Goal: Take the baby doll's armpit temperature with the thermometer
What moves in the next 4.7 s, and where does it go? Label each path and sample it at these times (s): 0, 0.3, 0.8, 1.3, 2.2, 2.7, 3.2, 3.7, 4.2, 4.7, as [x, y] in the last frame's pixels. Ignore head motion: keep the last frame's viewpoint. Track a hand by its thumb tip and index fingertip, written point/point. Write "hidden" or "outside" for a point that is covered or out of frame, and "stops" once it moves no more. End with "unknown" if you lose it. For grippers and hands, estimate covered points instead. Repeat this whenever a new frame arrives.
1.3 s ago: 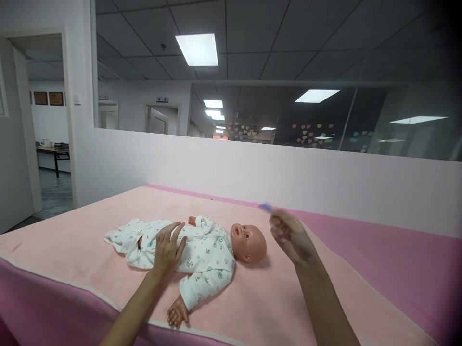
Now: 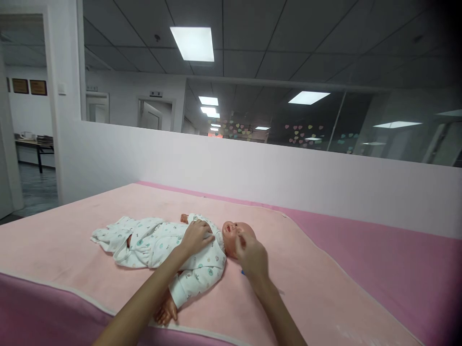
left hand: [215, 235]/[212, 236] [207, 236]/[212, 235] [207, 235]/[210, 235] [207, 232]/[211, 232] [209, 236]/[212, 233] [208, 235]/[209, 234] [192, 238]/[197, 235] [193, 239]/[198, 236] [193, 237]/[196, 237] [198, 238]/[200, 235]
right hand: [239, 235]/[237, 243] [214, 230]/[207, 230] [214, 240]/[207, 230] [211, 236]/[206, 231] [215, 236]/[210, 228] [214, 236]/[212, 228] [217, 236]/[212, 228] [204, 238]/[202, 239] stops

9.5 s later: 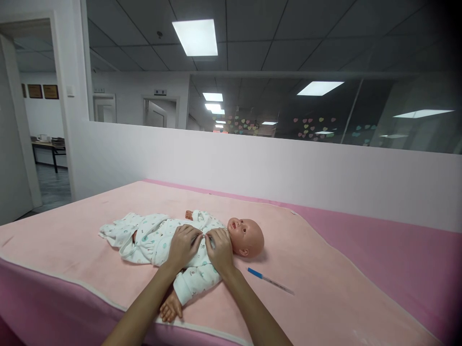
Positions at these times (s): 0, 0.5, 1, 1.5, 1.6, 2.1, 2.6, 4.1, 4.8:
left hand: [201, 235]/[203, 236] [200, 234]/[201, 235] [184, 235]/[189, 236] [180, 235]/[183, 235] [180, 234]/[183, 234] [181, 235]/[185, 235] [183, 234]/[188, 231] [214, 227]/[217, 231] [203, 218]/[207, 222]
right hand: [208, 235]/[206, 239] [216, 231]/[211, 233] [209, 234]/[207, 239] [210, 234]/[208, 239] [209, 234]/[208, 239] [210, 234]/[208, 238] [210, 234]/[208, 239] [218, 236]/[211, 229] [289, 289]/[283, 287]

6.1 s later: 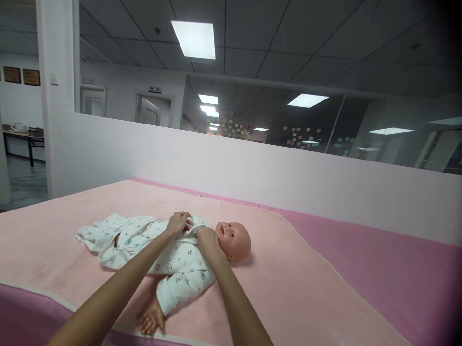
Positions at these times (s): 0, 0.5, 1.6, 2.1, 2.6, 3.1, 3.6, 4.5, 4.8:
left hand: [189, 213]/[191, 219] [195, 220]/[198, 219] [200, 230]/[193, 226] stops
right hand: [203, 234]/[198, 238] [203, 236]/[199, 238] [209, 239]/[200, 236] [239, 224]/[233, 222] [239, 228]/[233, 223] [241, 236]/[234, 226] [242, 237]/[233, 231] stops

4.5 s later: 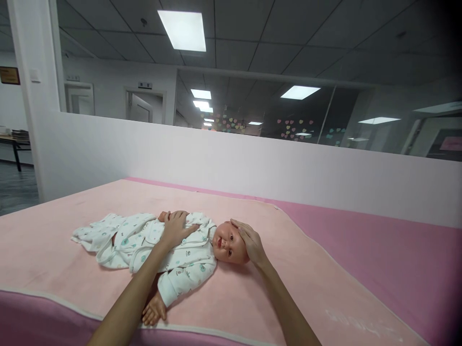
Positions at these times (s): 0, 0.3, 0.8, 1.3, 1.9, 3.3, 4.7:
thermometer with blue cap: hidden hidden hidden hidden hidden [211, 216] [256, 278]
left hand: [198, 225]/[190, 218] [198, 225]/[190, 218] [197, 224]/[192, 213] [197, 238]/[195, 234] [191, 217]/[193, 221] [194, 225]/[197, 216] [212, 229]/[214, 228]
right hand: [240, 226]/[232, 221] [239, 227]/[230, 224] [240, 227]/[231, 223] [247, 223]/[240, 220] [218, 232]/[214, 233] [232, 215]/[230, 212] [254, 277]/[252, 278]

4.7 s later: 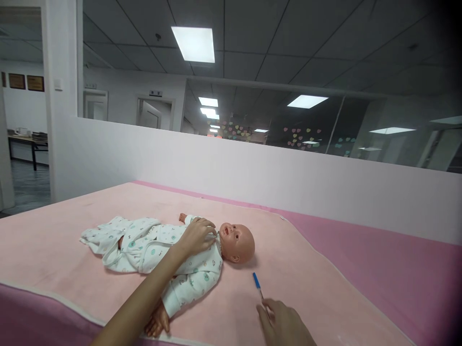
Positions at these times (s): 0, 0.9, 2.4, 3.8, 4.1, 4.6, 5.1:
left hand: [216, 238]/[218, 237] [209, 238]/[215, 236] [207, 236]/[213, 236] [189, 232]/[194, 232] [193, 238]/[199, 234] [188, 236]/[194, 235] [188, 243]/[195, 238]
right hand: [259, 292]/[257, 293] [213, 248]/[209, 233] [212, 240]/[208, 239] [214, 241]/[207, 235] [199, 245]/[190, 237] [199, 243]/[191, 237] [201, 238]/[196, 240]

